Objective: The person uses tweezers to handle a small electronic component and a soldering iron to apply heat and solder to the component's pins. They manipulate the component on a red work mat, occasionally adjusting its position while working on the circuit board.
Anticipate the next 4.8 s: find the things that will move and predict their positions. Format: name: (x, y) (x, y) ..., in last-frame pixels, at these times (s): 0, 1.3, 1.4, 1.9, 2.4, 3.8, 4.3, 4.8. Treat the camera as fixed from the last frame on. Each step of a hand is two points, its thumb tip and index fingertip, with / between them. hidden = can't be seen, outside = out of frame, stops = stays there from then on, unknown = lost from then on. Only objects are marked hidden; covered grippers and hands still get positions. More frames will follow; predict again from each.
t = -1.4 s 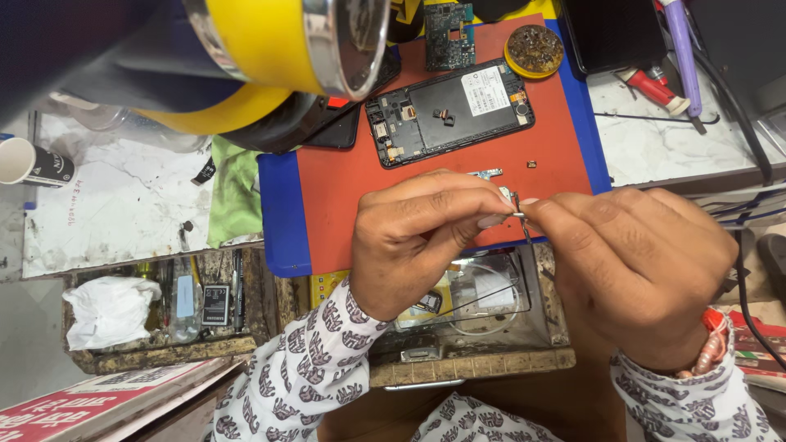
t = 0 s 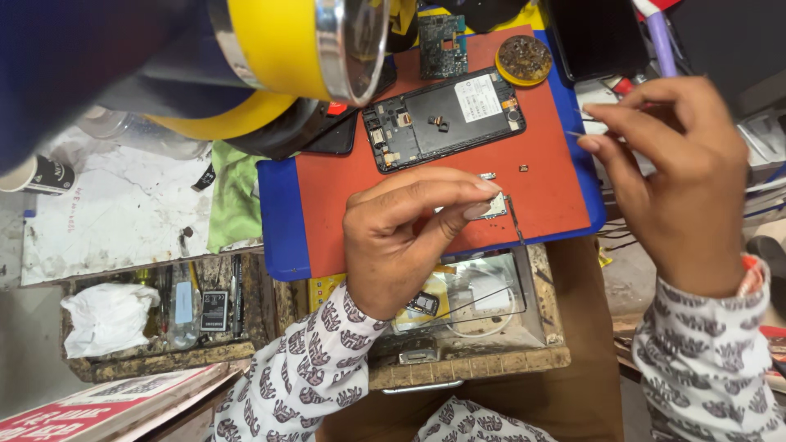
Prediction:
metal tweezers: (587, 128) (642, 133) stops
tiny metal charging port: (523, 167) (523, 167) (523, 167) (523, 167) (523, 167) (523, 167) (536, 179) (537, 164)
tiny metal charging port: hidden (606, 204) (616, 200) (605, 230) (580, 215) (575, 195) stops
left hand: (474, 208)/(485, 190) (475, 215)/(466, 187) (482, 232)/(450, 192) (473, 229)/(452, 178) (474, 224)/(437, 172) (530, 152)/(521, 150) (553, 178)/(540, 169) (530, 214)/(451, 194)
right hand: (590, 137)/(602, 110) (619, 208)/(637, 203) (627, 204)/(639, 204) (631, 232)/(636, 223) (583, 224)/(620, 201) (571, 202)/(616, 167) (570, 200)/(620, 165) (568, 202)/(600, 173)

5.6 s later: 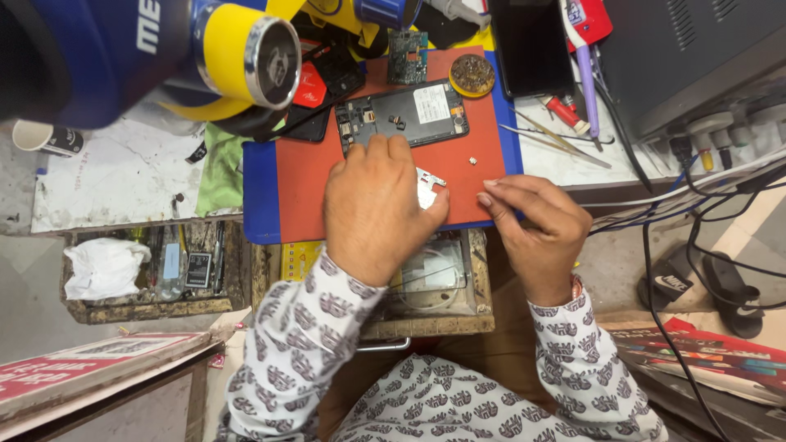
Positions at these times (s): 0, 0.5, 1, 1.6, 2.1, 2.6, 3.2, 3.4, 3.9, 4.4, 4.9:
small blue circuit board with silver shields: (426, 188) (409, 197) (403, 195) (417, 200) (425, 198) (418, 186) stops
tiny metal charging port: (486, 192) (474, 196) (455, 200) (454, 205) (452, 203) (451, 196) (445, 202) (441, 202) stops
left hand: (442, 193)/(399, 164) (432, 234)/(394, 170) (425, 238)/(400, 189) (423, 231)/(410, 188) (435, 252)/(418, 197) (424, 227)/(423, 202) (414, 219)/(423, 201) stops
right hand: (485, 192)/(492, 181) (479, 197)/(479, 185) (467, 212)/(457, 190) (464, 211)/(459, 195) (463, 209)/(461, 196) (456, 197)/(464, 188) (450, 208)/(449, 193) (453, 211)/(446, 194) (451, 214)/(442, 193) (445, 209)/(438, 194) (444, 211)/(439, 193)

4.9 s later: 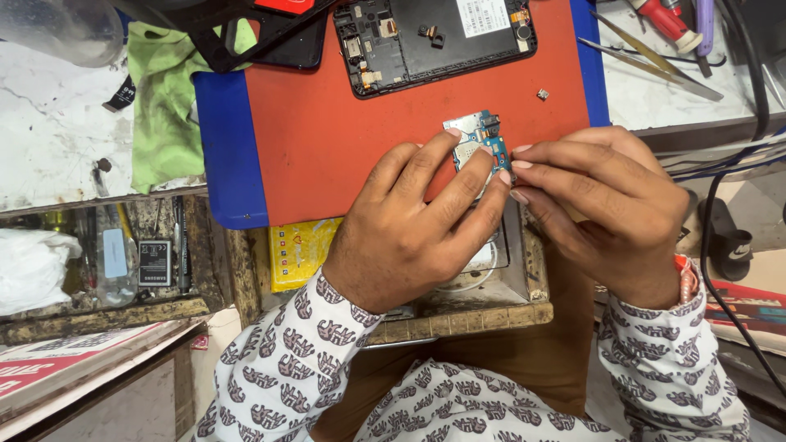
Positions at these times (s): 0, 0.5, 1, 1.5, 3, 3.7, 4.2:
left hand: (479, 204)/(494, 172) (484, 209)/(482, 183) stops

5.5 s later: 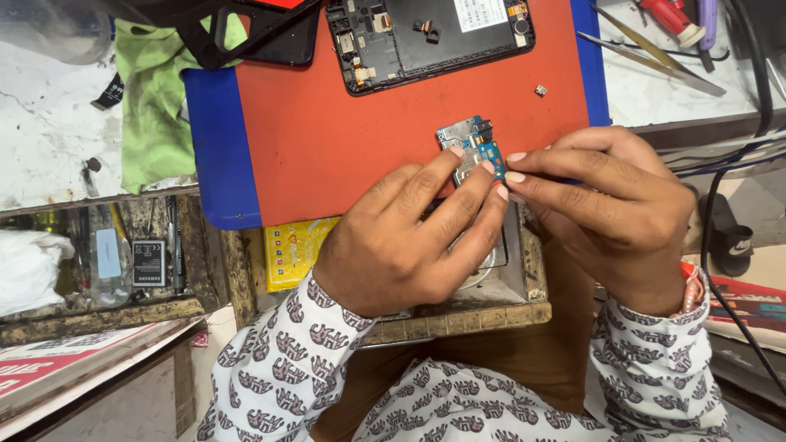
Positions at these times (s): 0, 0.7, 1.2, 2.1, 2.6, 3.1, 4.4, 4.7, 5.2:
metal tweezers: (656, 63) (656, 63) (656, 63) (656, 63) (656, 63) (656, 63) (711, 56) (734, 73) (714, 76)
tiny metal charging port: (506, 184) (503, 186) (501, 187) (500, 187) (502, 189) (499, 187) (468, 186) stops
left hand: (479, 213)/(492, 182) (475, 216)/(499, 185) (478, 217)/(498, 187) (477, 213)/(500, 185) (477, 210)/(497, 182) (481, 221)/(504, 187) (485, 221)/(481, 190) (507, 200)/(503, 88) outside
right hand: (532, 196)/(518, 171) (530, 196)/(515, 174) (524, 196)/(518, 175) (523, 193)/(520, 172) (518, 192)/(522, 172) (525, 196)/(528, 173) outside outside (778, 6)/outside

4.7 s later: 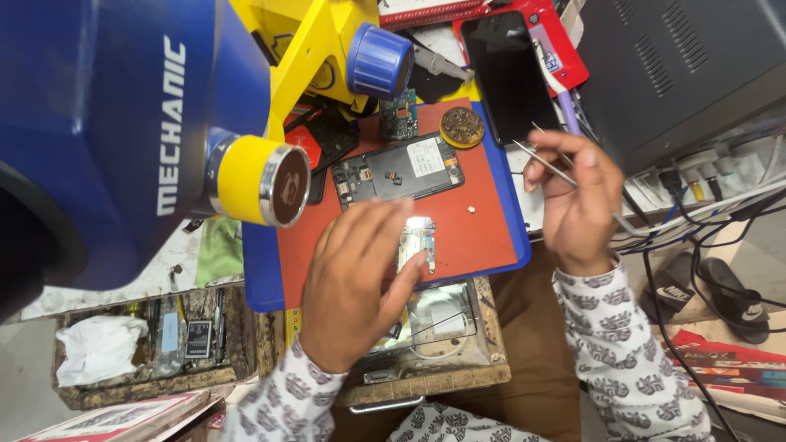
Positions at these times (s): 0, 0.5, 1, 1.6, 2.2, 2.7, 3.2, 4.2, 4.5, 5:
metal tweezers: (575, 180) (572, 180) (565, 180) (562, 191) (560, 194) (561, 195) (567, 209) (576, 324) (560, 324) (540, 309)
round yellow flux tin: (462, 126) (470, 121) (485, 112) hidden hidden hidden (478, 120) (466, 146) stops
left hand: (419, 262)/(402, 204) (474, 146)/(468, 59) (487, 133)/(496, 34) (483, 146)/(530, 57) (492, 151)/(538, 72) (489, 154)/(538, 75) (481, 138)/(486, 46) (448, 273)/(457, 240) (392, 273)/(399, 252) (407, 280)/(402, 258)
right hand: (589, 153)/(546, 137) (544, 155)/(551, 126) (535, 167)/(548, 141) (533, 151)/(564, 155) (525, 155)/(553, 160) (523, 152)/(550, 160) (543, 178)/(577, 185) (559, 322)/(563, 308) (541, 323)/(544, 314) (526, 313)/(533, 297)

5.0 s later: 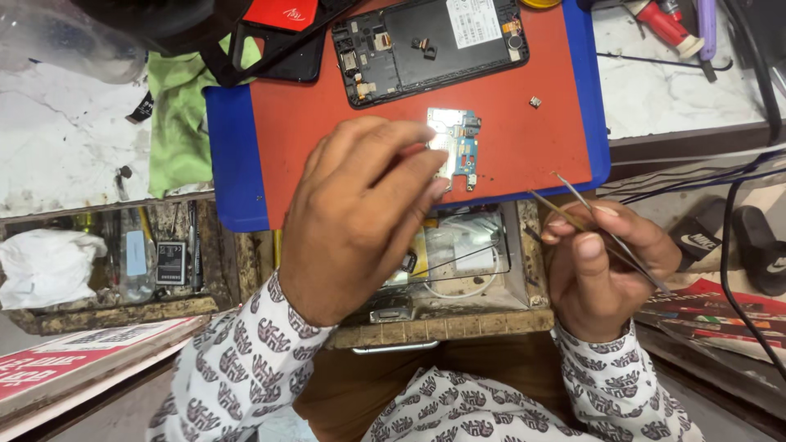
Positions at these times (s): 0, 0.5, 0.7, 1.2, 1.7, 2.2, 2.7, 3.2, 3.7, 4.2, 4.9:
metal tweezers: (602, 237) (587, 234) (583, 228) (591, 234) (589, 228) (586, 227) (594, 218) (582, 219) (574, 202) (570, 203) (569, 205)
left hand: (440, 188)/(436, 153) (466, 200)/(461, 168) (458, 202)/(457, 172) (438, 204)/(436, 179) (434, 186)/(426, 163) (418, 166)/(420, 166) (413, 157)/(419, 164) (427, 167)/(428, 160) stops
right hand: (590, 241)/(605, 221) (567, 238)/(585, 213) (573, 243)/(583, 213) (592, 243)/(577, 214) (581, 235)/(573, 205) (588, 246)/(579, 210) (581, 222)/(576, 200) (549, 210)/(563, 199) (536, 206)/(549, 195) (536, 207)/(548, 194) (534, 211)/(546, 199)

